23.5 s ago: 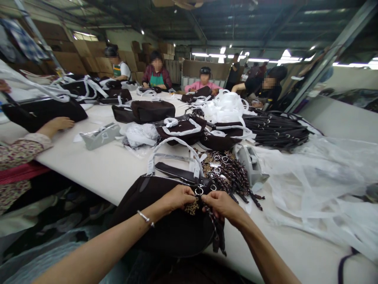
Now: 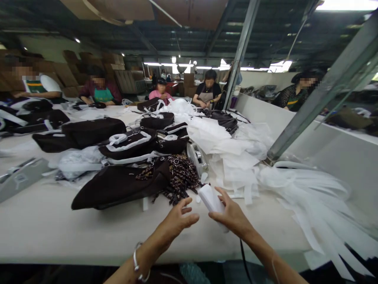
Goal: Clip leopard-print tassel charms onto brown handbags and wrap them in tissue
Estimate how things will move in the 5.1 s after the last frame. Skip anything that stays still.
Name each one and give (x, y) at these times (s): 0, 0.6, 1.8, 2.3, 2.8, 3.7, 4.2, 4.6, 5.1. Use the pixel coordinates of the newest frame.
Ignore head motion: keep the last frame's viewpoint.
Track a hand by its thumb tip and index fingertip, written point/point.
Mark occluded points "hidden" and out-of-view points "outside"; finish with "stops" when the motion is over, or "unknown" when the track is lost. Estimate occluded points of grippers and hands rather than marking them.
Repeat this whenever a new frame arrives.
dark brown handbag: (118, 186) (118, 186) (118, 186) (135, 183) (127, 192) (108, 226) (79, 232) (84, 233) (106, 234)
leopard-print tassel charm: (145, 173) (145, 173) (145, 173) (145, 173) (145, 173) (135, 197) (91, 205) (75, 211) (140, 201)
white power bank: (213, 204) (228, 181) hidden (233, 179) stops
left hand: (200, 213)/(194, 199) (178, 204)/(180, 202) (121, 180)/(123, 175) (104, 181)/(98, 176) (86, 201)/(87, 198) (113, 199)/(113, 191) (91, 182)/(89, 189) (70, 189)/(77, 187) (127, 193)/(129, 188)
right hand: (211, 213)/(215, 187) (231, 175)/(221, 177) unknown

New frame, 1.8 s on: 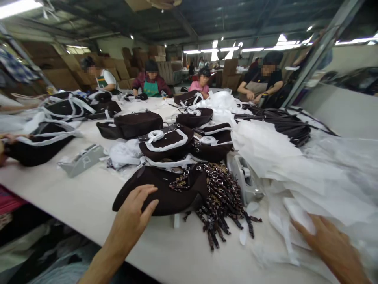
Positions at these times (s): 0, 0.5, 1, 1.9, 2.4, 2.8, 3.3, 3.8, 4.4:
dark brown handbag: (162, 192) (168, 190) (162, 205) (143, 238) (116, 251) (121, 244) (140, 244) (139, 253) (122, 281)
leopard-print tassel charm: (180, 181) (180, 181) (180, 181) (167, 206) (128, 206) (115, 211) (170, 211) (170, 216) (161, 241)
left hand: (157, 200)/(159, 191) (141, 184)/(136, 177) (124, 209)/(125, 205) (147, 216)/(148, 206) (129, 194)/(127, 200) (110, 201)/(117, 198) (161, 211)/(162, 203) (157, 225)/(159, 211) (145, 251)/(152, 245)

